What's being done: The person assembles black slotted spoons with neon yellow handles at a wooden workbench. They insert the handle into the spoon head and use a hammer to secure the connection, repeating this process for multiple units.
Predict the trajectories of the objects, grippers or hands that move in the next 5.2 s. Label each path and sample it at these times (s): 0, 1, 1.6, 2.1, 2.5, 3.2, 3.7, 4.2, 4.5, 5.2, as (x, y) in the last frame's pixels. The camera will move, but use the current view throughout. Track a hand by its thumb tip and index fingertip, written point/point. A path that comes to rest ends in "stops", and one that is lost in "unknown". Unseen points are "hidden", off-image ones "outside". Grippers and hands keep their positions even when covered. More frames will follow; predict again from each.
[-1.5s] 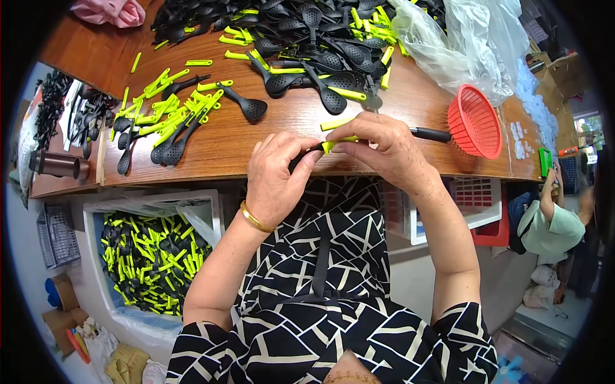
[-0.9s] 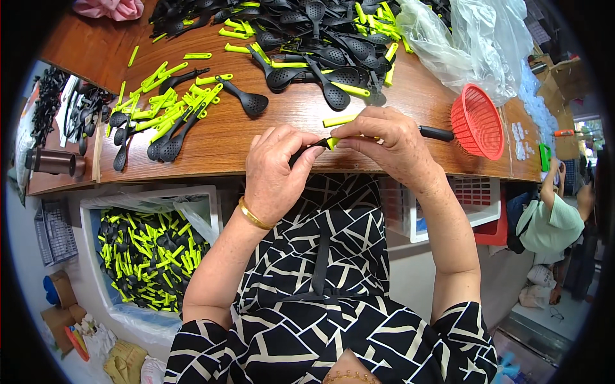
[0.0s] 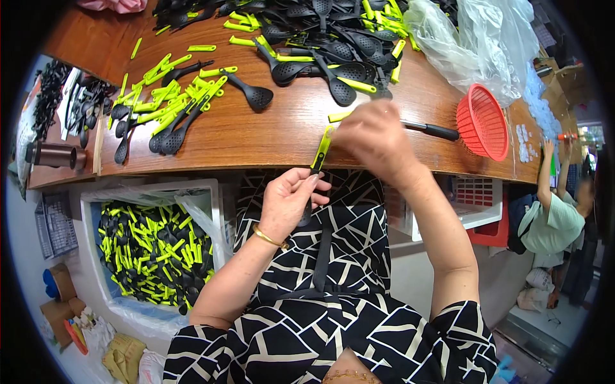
small hammer with black grip: (418, 127) (418, 127) (410, 124) (360, 161) (370, 148) (354, 145) (415, 122) (422, 118) stops
black slotted spoon: (308, 197) (307, 201) (307, 200) (309, 205) (307, 197) (305, 199) (253, 207) hidden hidden hidden
neon yellow handle cover: (340, 116) (324, 157) (326, 146) (327, 142) (324, 145) (315, 143) (273, 187) hidden hidden hidden
black slotted spoon: (276, 67) (276, 67) (276, 67) (276, 67) (276, 67) (276, 67) (276, 67) (276, 67) (276, 67) (254, 99)
left hand: (314, 175)/(320, 175) (317, 174)/(322, 176) (317, 165)/(323, 176) (320, 173)/(326, 172) (311, 166)/(327, 169) (315, 171)/(320, 171) (267, 201)/(262, 192) (227, 174)/(226, 164) (260, 55)/(263, 45) (244, 112)/(244, 106)
right hand: (344, 144)/(338, 136) (332, 154)/(330, 149) (406, 124)/(406, 106) (381, 161)/(363, 146) (384, 155)/(369, 139) (373, 154)/(356, 134) (417, 118)/(411, 110) (365, 89)/(363, 82) (375, 85)/(376, 78) (331, 70)/(329, 66)

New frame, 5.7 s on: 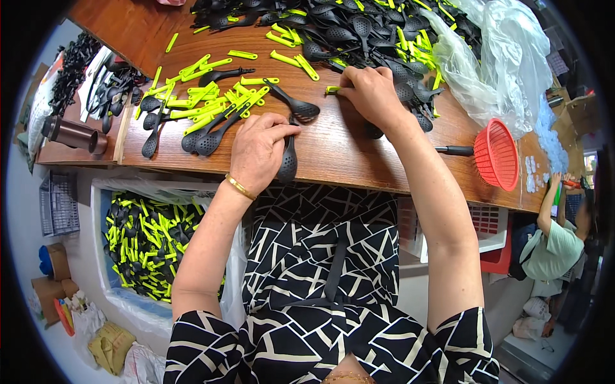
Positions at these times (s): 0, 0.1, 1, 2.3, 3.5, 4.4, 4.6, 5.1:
black slotted spoon: (289, 156) (290, 154) (306, 145) (290, 169) (304, 152) (292, 169) (304, 179) (322, 183)
neon yellow handle half: (334, 90) (342, 85) (342, 129) (312, 121) (319, 125) (308, 115) (323, 115) (349, 140)
neon yellow handle cover: hidden hidden hidden hidden (304, 57) (320, 114) (325, 130) (345, 149)
left hand: (284, 138)/(293, 129) (288, 140)/(295, 129) (319, 148)/(322, 133) (304, 146)/(307, 139) (308, 153)/(312, 146) (304, 143)/(306, 135) (317, 150)/(320, 139) (336, 171)/(335, 166)
right hand: (341, 91)/(345, 85) (343, 91)/(342, 84) (347, 135)/(345, 126) (340, 79)/(344, 75) (308, 56)/(314, 46) (330, 109)/(324, 102) (332, 127)/(326, 119) (352, 154)/(351, 128)

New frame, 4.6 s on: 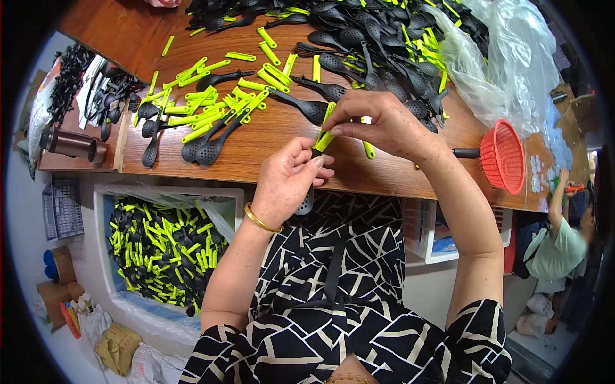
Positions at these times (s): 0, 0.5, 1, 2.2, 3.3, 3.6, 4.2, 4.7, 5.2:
small hammer with black grip: (457, 153) (457, 153) (457, 153) (376, 175) (438, 149) (446, 152) stops
black slotted spoon: (308, 187) (326, 190) (313, 235) (328, 222) (202, 240) hidden hidden hidden hidden
neon yellow handle half: (327, 120) (354, 147) hidden hidden hidden hidden hidden hidden hidden
neon yellow handle cover: (329, 138) (349, 156) (324, 183) (323, 168) (214, 218) hidden hidden hidden hidden
black slotted spoon: (304, 106) (304, 106) (304, 106) (304, 106) (304, 106) (304, 106) (299, 111) (312, 154) (323, 187)
neon yellow handle half: (368, 144) (368, 144) (368, 144) (368, 144) (368, 144) (367, 137) (358, 146) (348, 148) (345, 175)
left hand: (321, 158)/(324, 145) (341, 178)/(340, 173) (320, 204)/(324, 200) (321, 192)/(334, 192) (212, 233)/(202, 224) (242, 183)/(243, 168) (304, 113)/(296, 105) (323, 155)/(324, 146) (333, 185)/(336, 177)
right hand: (337, 135)/(330, 127) (357, 161)/(356, 135) (422, 157)/(431, 142) (388, 177)/(371, 161) (445, 135)/(440, 128) (365, 131)/(373, 122) (364, 145)/(367, 138) (352, 147)/(347, 138) (352, 169)/(343, 164)

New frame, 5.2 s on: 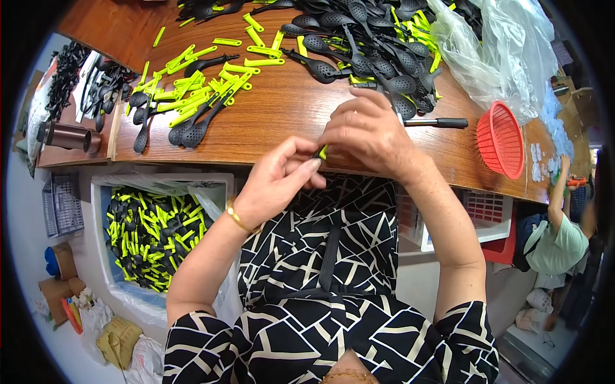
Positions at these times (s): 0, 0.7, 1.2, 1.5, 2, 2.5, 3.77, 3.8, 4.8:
small hammer with black grip: (428, 122) (428, 122) (428, 122) (428, 122) (428, 122) (428, 122) (369, 152) (364, 159) (364, 140)
black slotted spoon: (306, 165) (306, 200) (304, 204) (306, 204) (304, 204) (304, 202) (305, 202) (306, 202) (304, 197)
neon yellow handle cover: (302, 45) (302, 45) (302, 45) (299, 53) (316, 97) (318, 161) (317, 144) stops
left hand: (315, 163)/(320, 155) (313, 176)/(323, 176) (314, 177)/(321, 181) (314, 177)/(324, 180) (315, 176)/(323, 179) (314, 175)/(322, 177) (314, 172)/(324, 175) (315, 172)/(324, 175) (315, 170)/(316, 173)
right hand: (335, 146)/(325, 140) (355, 68)/(350, 62) (325, 47)/(313, 41) (306, 54)/(310, 47) (326, 96)/(324, 89) (326, 154)/(321, 148) (398, 155)/(384, 139) (392, 158)/(376, 144) (397, 145)/(380, 131)

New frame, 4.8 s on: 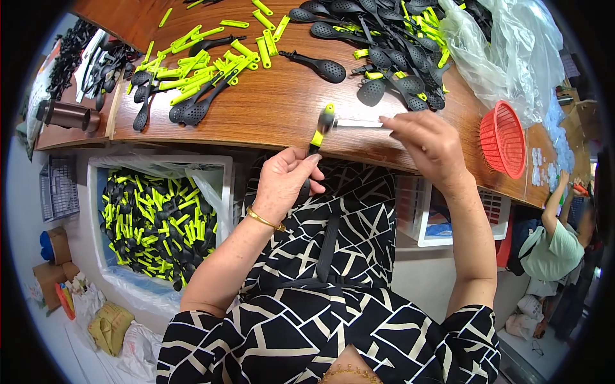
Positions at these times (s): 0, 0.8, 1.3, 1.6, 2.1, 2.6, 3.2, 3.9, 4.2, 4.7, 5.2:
small hammer with black grip: (370, 123) (466, 96) (462, 104) stops
black slotted spoon: (321, 67) (321, 67) (292, 91) (277, 109) (291, 118) (297, 116) (290, 182) (299, 186) stops
neon yellow handle half: hidden hidden hidden hidden (294, 46) (329, 92) (311, 151) (317, 134) stops
left hand: (317, 155)/(318, 158) (157, 215)/(161, 215) (272, 86)/(277, 81) (281, 89)/(291, 87) (302, 101)/(308, 102) (311, 112)/(316, 108) (304, 163)/(316, 166) (310, 162)/(317, 164) stops
right hand: (402, 134)/(386, 118) (453, 111)/(461, 88) (299, 112)/(298, 81) (283, 62)/(285, 60) (300, 52)/(300, 43) (334, 97)/(328, 90) (330, 152)/(312, 146) (409, 68)/(403, 51) (429, 55)/(424, 44) (355, 37)/(357, 22) (369, 54)/(374, 47)

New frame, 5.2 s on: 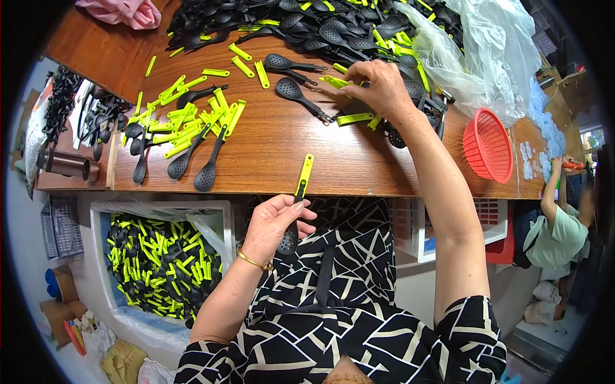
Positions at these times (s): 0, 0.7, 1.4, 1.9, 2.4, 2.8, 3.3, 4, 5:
small hammer with black grip: (441, 125) (441, 125) (441, 125) (441, 125) (441, 125) (441, 125) (440, 122) (350, 190) (340, 183)
neon yellow handle cover: hidden hidden (368, 135) (322, 178) (304, 189) (305, 172) (303, 173) (303, 167) (302, 161)
left hand: (300, 203)/(307, 203) (301, 202)/(308, 203) (300, 202)/(307, 203) (302, 202)/(308, 202) (304, 201)/(309, 202) (298, 191)/(305, 200) (297, 191)/(304, 201) (302, 202)/(309, 200) (298, 200)/(300, 196)
right hand: (345, 88)/(350, 79) (370, 111)/(353, 106) (368, 133)/(363, 125) (331, 176)/(322, 169) (311, 183)/(306, 179) (310, 180)/(299, 142) (436, 132)/(446, 126) (381, 190)/(365, 181) (380, 187)/(363, 176)

